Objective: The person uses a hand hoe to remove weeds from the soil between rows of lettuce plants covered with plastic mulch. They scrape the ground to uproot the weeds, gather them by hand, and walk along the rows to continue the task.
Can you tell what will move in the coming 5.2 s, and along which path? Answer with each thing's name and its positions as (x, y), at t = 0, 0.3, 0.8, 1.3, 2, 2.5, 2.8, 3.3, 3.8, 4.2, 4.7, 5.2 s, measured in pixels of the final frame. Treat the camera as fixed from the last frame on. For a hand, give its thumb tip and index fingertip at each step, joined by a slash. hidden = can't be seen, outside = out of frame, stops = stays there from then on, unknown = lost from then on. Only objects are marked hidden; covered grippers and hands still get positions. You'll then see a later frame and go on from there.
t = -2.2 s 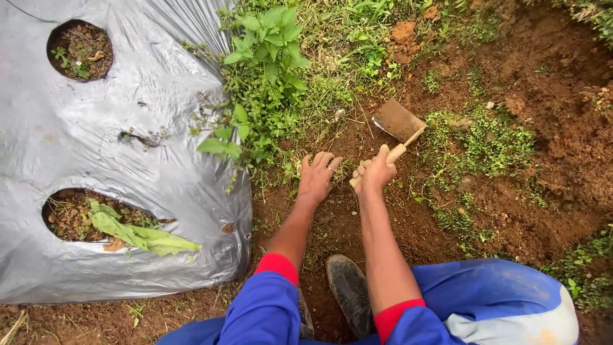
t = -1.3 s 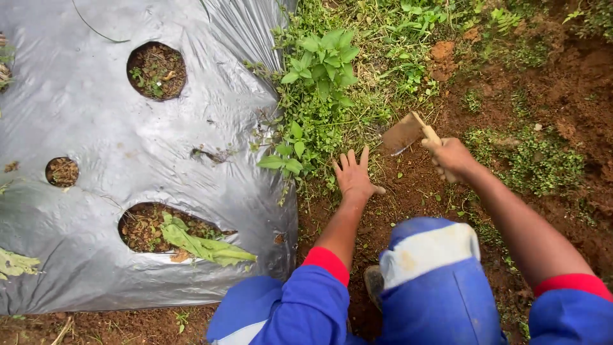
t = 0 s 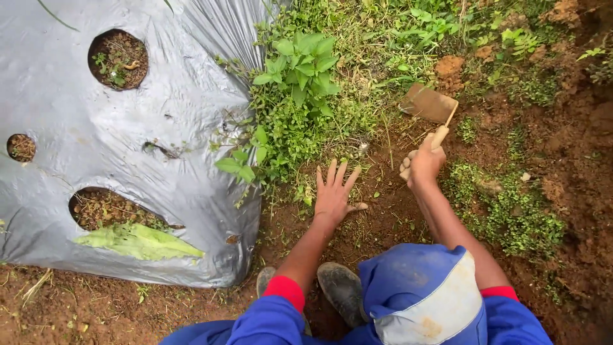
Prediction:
hand hoe with wooden handle: (443, 120) (424, 124) (429, 123) (385, 144) (400, 120) (384, 140) (396, 132) (405, 122) (385, 152) (417, 120) (408, 151) (414, 153)
left hand: (368, 207)/(359, 167) (365, 214)/(358, 166) (365, 216)/(358, 168) (368, 211)/(358, 163) (365, 208)/(358, 162) (368, 207)/(357, 161) (368, 208)/(356, 162) (362, 206)/(358, 161) (363, 193)/(359, 155) (355, 196)/(358, 159) (366, 202)/(361, 160) (372, 206)/(364, 164)
right hand: (430, 135)/(422, 141) (417, 140)/(407, 149) (415, 136)/(406, 143) (382, 157)/(376, 169) (394, 135)/(387, 145) (383, 157)/(378, 167) (388, 150)/(380, 160) (393, 141)/(386, 150) (378, 171)/(372, 182) (403, 140)/(398, 149) (398, 171)/(390, 181) (396, 171)/(389, 178)

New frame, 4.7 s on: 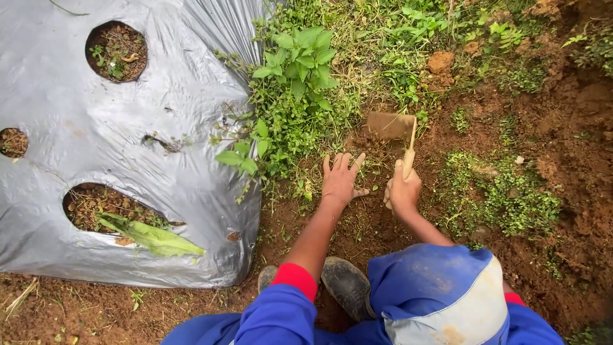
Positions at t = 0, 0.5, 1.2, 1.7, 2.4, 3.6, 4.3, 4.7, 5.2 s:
hand hoe with wooden handle: (409, 142) (414, 145) (424, 127) (456, 105) (418, 138) (403, 154) (427, 130) (426, 143) (368, 169)
left hand: (369, 195)/(363, 154) (376, 197)/(366, 157) (375, 204)/(369, 160) (373, 206)/(369, 160) (372, 207)/(368, 157) (371, 206)/(369, 156) (373, 208)/(372, 158) (374, 207)/(373, 156) (363, 187)/(373, 156)
right hand: (400, 162)/(392, 172) (397, 163)/(390, 171) (409, 146)/(402, 155) (431, 129)/(423, 132) (398, 161)/(392, 167) (386, 177)/(379, 184) (404, 151)/(403, 158) (398, 164)/(392, 168) (357, 201)/(359, 201)

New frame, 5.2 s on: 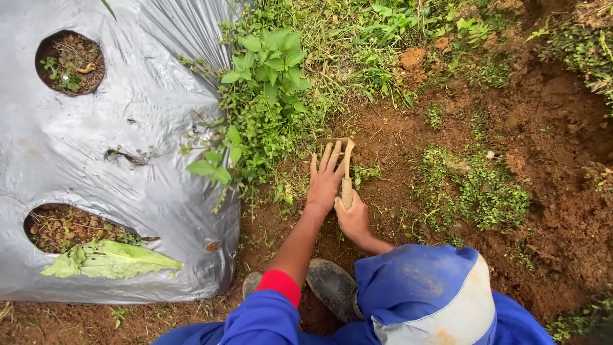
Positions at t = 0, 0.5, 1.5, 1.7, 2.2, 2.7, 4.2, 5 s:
hand hoe with wooden handle: (347, 168) (365, 110) (331, 116) stops
handful of uprooted weeds: hidden hidden hidden hidden (379, 104) (377, 108) (385, 131) (414, 111)
left hand: (342, 187)/(349, 156) (359, 202)/(354, 165) (361, 213)/(359, 171) stops
right hand: (336, 201)/(339, 201) (352, 143)/(353, 154) (368, 139)/(377, 149) (356, 146)/(369, 157) (357, 127)/(368, 114) (356, 121)/(371, 121) (374, 140)/(381, 143) (403, 100)/(402, 107)

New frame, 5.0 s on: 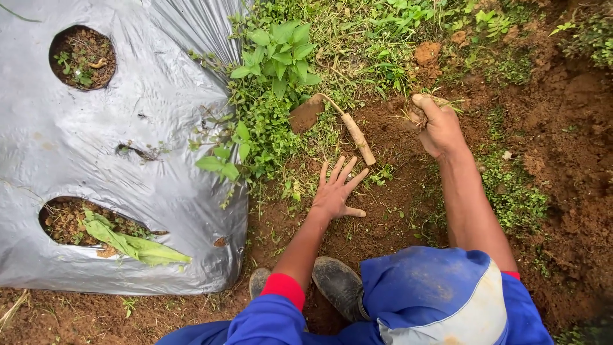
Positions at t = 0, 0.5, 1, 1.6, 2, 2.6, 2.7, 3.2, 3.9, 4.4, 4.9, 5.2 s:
hand hoe with wooden handle: (340, 113) (339, 112) (340, 112) (391, 82) (377, 91) (384, 69) (385, 38) (380, 129) (409, 62) (383, 156) (405, 57) (393, 101)
left hand: (367, 216)/(367, 170) (360, 193)/(355, 165) (354, 200)/(339, 149) (343, 190)/(341, 144) (345, 189)/(341, 143) (345, 189)/(340, 145) (345, 189)/(341, 145) (345, 190)/(340, 146) (350, 195)/(341, 148) (352, 194)/(337, 146) (354, 197)/(341, 147) (354, 199)/(340, 147)
right hand: (413, 98)/(412, 105) (350, 134)/(364, 119) (344, 137)/(346, 139) (381, 100)/(379, 106) (369, 109)/(365, 116) (370, 92)/(367, 98) (372, 61)/(371, 67) (368, 152)/(363, 160) (393, 90)/(399, 97) (370, 185)/(366, 192) (401, 70)/(392, 84) (387, 121)/(385, 136)

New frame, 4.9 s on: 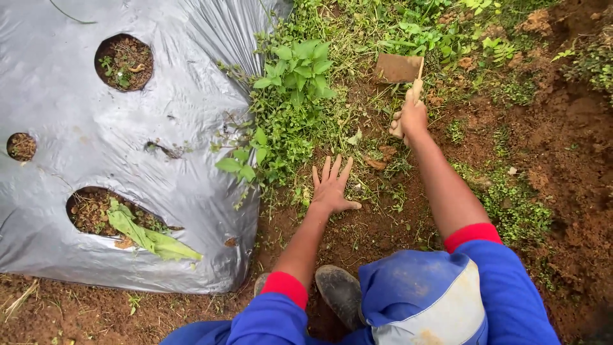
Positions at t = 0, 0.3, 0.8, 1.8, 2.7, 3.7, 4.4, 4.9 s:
hand hoe with wooden handle: (416, 79) (403, 118) (430, 97) (398, 142) (388, 143) (417, 83) (382, 134) (383, 145)
left hand: (362, 208)/(352, 159) (363, 209)/(351, 159) (363, 211)/(351, 160) (371, 206)/(373, 164) (370, 209)/(369, 169) (384, 198)/(370, 161) (379, 195)/(368, 158) (380, 200)/(364, 154)
right hand: (411, 90)/(403, 102) (397, 137)/(394, 151) (422, 119)/(415, 131) (390, 165)/(387, 174) (379, 165)/(375, 172) (402, 100)/(397, 107) (376, 158)/(373, 166) (381, 169)/(381, 178)

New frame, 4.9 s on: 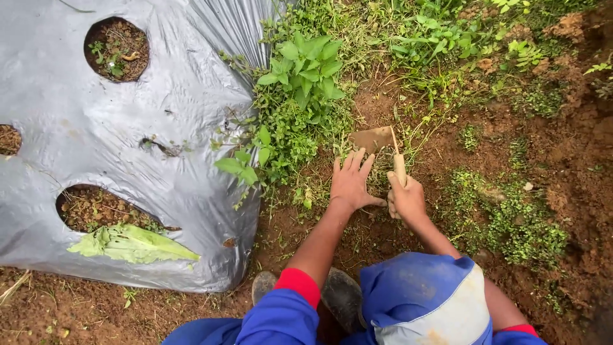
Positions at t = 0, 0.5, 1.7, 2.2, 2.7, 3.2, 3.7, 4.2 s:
hand hoe with wooden handle: (395, 149) (386, 143) (422, 71) (409, 66) (391, 65) (394, 74) (394, 80) (365, 108)
left hand: (387, 205)/(373, 156) (385, 202)/(370, 158) (387, 201)/(369, 159) (386, 201)/(369, 160) (385, 203)/(371, 163) (383, 205)/(371, 166) stops
right hand: (391, 174)/(390, 183) (384, 162)/(383, 171) (404, 88)/(401, 95) (390, 86)/(387, 93) (374, 90)/(372, 98) (375, 99)/(373, 106) (376, 108)/(375, 114) (360, 133)/(362, 141)

